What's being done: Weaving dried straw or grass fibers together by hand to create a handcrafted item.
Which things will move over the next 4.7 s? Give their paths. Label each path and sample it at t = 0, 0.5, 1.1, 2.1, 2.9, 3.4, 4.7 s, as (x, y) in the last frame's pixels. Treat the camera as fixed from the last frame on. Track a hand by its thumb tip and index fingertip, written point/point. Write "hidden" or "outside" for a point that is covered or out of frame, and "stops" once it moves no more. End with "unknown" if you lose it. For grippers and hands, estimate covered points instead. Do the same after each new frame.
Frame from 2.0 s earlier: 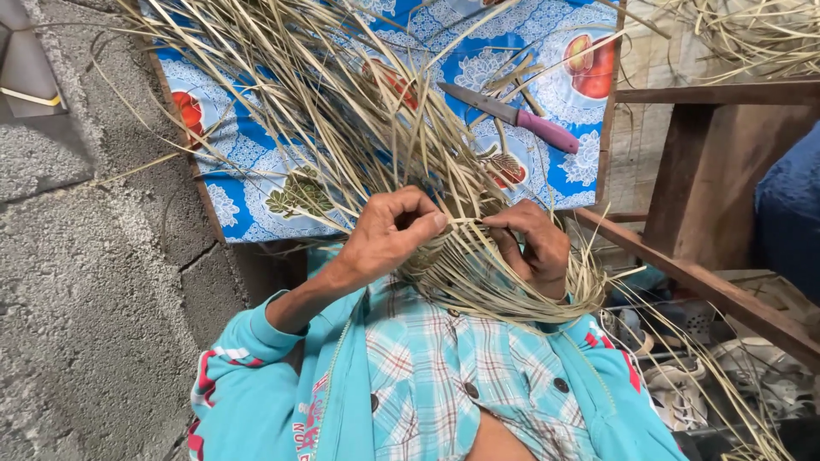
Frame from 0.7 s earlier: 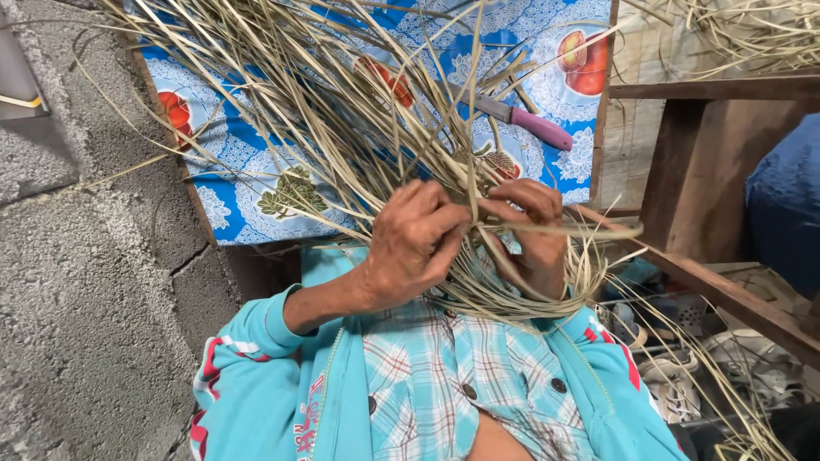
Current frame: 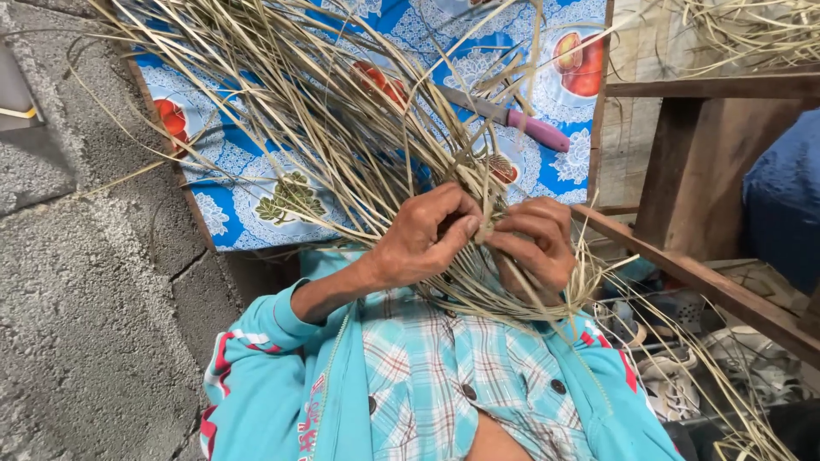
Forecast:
partly woven bundle of dried straw: (438, 169) (444, 167) (452, 165) (450, 168) (453, 173) (455, 175) (458, 178)
left hand: (474, 216)/(476, 225) (481, 217)/(475, 225) (484, 215)/(478, 225) (485, 218)/(480, 229) (481, 231)/(473, 237) (487, 230)/(478, 240) (490, 241)/(475, 253)
right hand: (478, 236)/(480, 238) (493, 193)/(492, 189) (491, 222)/(502, 218) (490, 240)/(494, 239) (479, 214)/(486, 212) (533, 252)/(533, 231) (495, 239)/(494, 247)

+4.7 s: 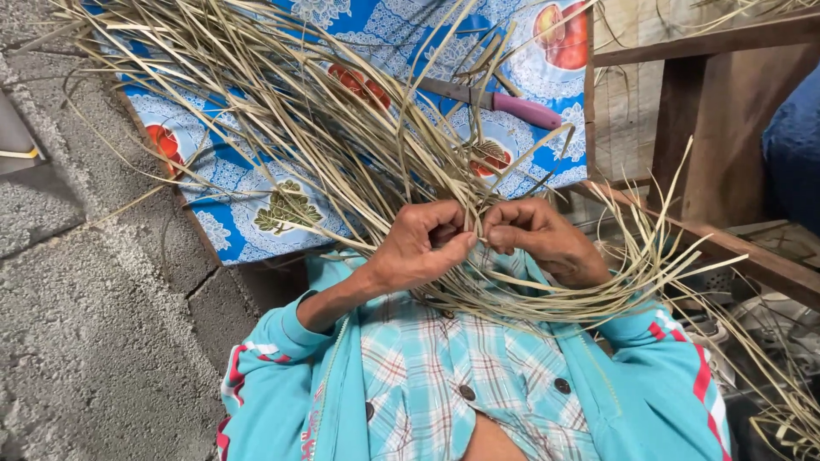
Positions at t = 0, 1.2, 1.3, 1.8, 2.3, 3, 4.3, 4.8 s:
partly woven bundle of dried straw: (438, 173) (440, 174) (440, 174) (438, 175) (443, 171) (435, 166) (437, 151) (442, 149)
left hand: (475, 233)/(462, 247) (484, 238)/(467, 245) (479, 233)/(465, 243) (481, 236)/(466, 244) (486, 234)/(480, 242) (478, 217)/(463, 228) (378, 123)/(384, 99) (288, 145)/(248, 107)
right hand: (483, 231)/(483, 239) (486, 246)/(487, 230) (486, 246)/(489, 229) (480, 249)/(489, 235) (500, 238)/(519, 232) (600, 279)/(604, 277) (508, 262)/(487, 252) (450, 229)/(441, 223)

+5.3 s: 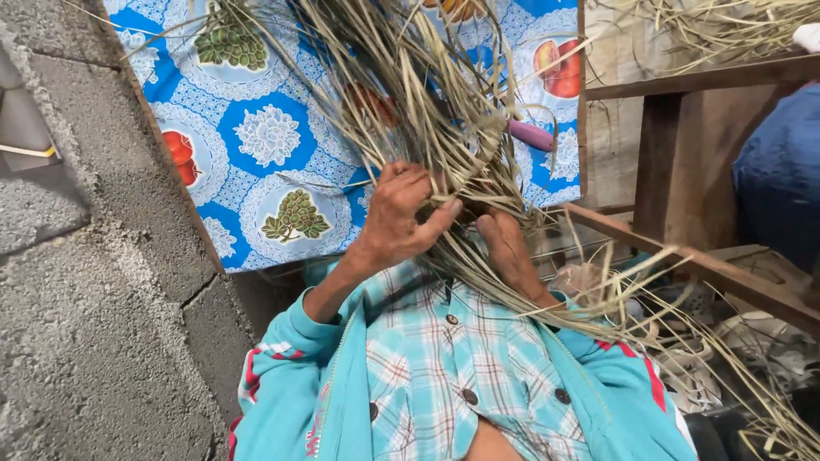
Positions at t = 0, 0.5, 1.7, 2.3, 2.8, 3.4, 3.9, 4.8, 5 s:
partly woven bundle of dried straw: (455, 154) (457, 153) (443, 138) (449, 138) (452, 140) (463, 134) (480, 138) (490, 144) (489, 151)
left hand: (462, 206)/(439, 207) (425, 196)/(428, 190) (421, 170)/(429, 174) (434, 171)/(440, 181) (446, 178)/(445, 186) (472, 185)/(480, 185) (489, 190)/(501, 195) (509, 203)/(510, 207) (514, 221)/(508, 218)
right hand: (488, 224)/(469, 215) (578, 179)/(582, 173) (451, 187)/(447, 191) (466, 180)/(470, 176) (474, 191)/(478, 189) (474, 185)/(481, 179) (496, 206)/(498, 206) (520, 192)/(518, 202) (523, 226)/(523, 233)

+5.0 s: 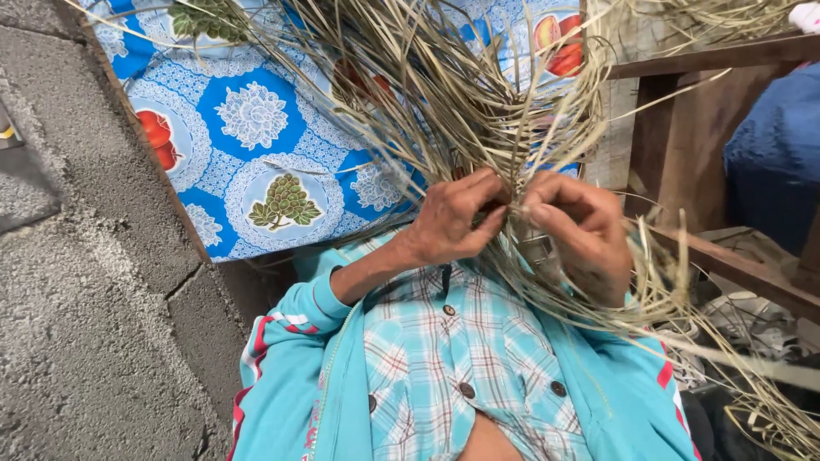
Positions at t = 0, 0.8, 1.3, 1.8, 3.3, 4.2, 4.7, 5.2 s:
left hand: (511, 208)/(505, 205) (499, 190)/(495, 196) (507, 184)/(502, 195) (508, 197)/(500, 202) (492, 194)/(490, 202) (503, 202)/(497, 205) (462, 164)/(465, 172) (345, 111)/(270, 82)
right hand: (523, 214)/(522, 221) (499, 166)/(508, 169) (512, 208)/(518, 208) (522, 210)/(526, 212) (819, 295)/(815, 296) (734, 344)/(671, 326) (591, 287)/(570, 266) (594, 246)/(567, 185)

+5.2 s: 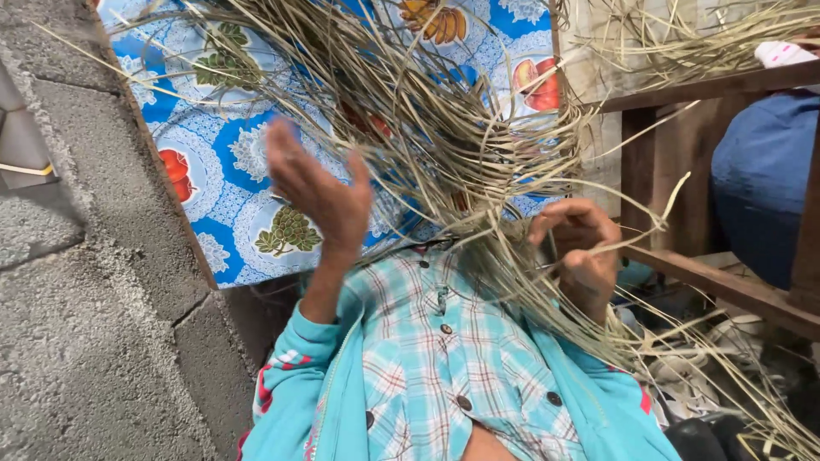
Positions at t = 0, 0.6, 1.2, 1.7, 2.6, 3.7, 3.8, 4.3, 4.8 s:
left hand: (344, 145)/(278, 121) (480, 221)/(480, 230) (468, 223)/(468, 235) (476, 222)/(473, 230) (476, 228)/(472, 235) (476, 218)/(479, 227) (477, 222)/(478, 230) (484, 233)/(479, 241) (477, 234)/(475, 233)
right hand: (572, 258)/(547, 206) (526, 234)/(520, 215) (496, 235)/(491, 227) (497, 237)/(503, 210) (481, 222)/(475, 219) (490, 233)/(485, 232) (488, 238)/(480, 235) (477, 209)/(476, 204) (491, 237)/(495, 237)

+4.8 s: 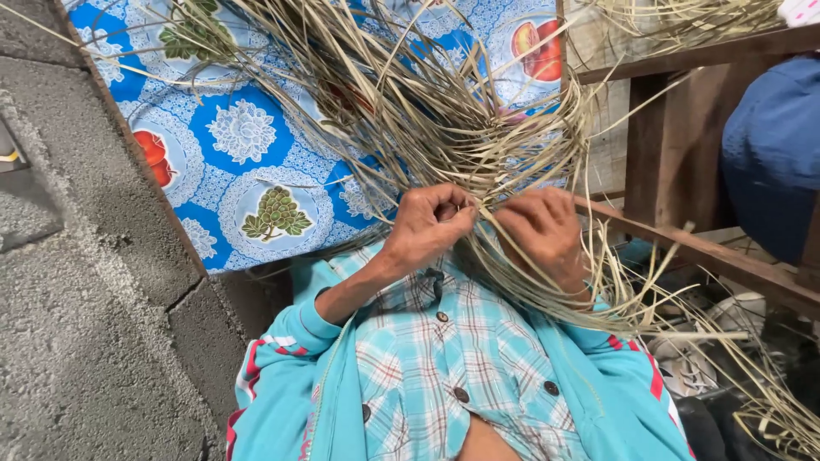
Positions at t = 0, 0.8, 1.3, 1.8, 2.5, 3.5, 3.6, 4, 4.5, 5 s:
partly woven bundle of dried straw: (461, 156) (461, 157) (430, 137) (428, 134) (421, 136) (440, 143) (444, 139) (444, 146) (443, 145) (436, 148)
left hand: (475, 214)/(473, 213) (477, 217)/(471, 217) (444, 195)/(440, 199) (456, 193)/(451, 189) (448, 192)/(443, 185) (446, 182)/(432, 188) (447, 187)/(445, 198) (452, 204)/(453, 205) (447, 207)/(453, 204) (442, 212)/(456, 209)
right hand: (490, 218)/(494, 218) (522, 195)/(517, 180) (468, 148)/(462, 128) (458, 194)/(457, 182) (447, 205)/(461, 200) (699, 279)/(686, 245) (622, 246)/(630, 164) (486, 239)/(486, 234) (459, 219)/(456, 190) (455, 231)/(451, 215)

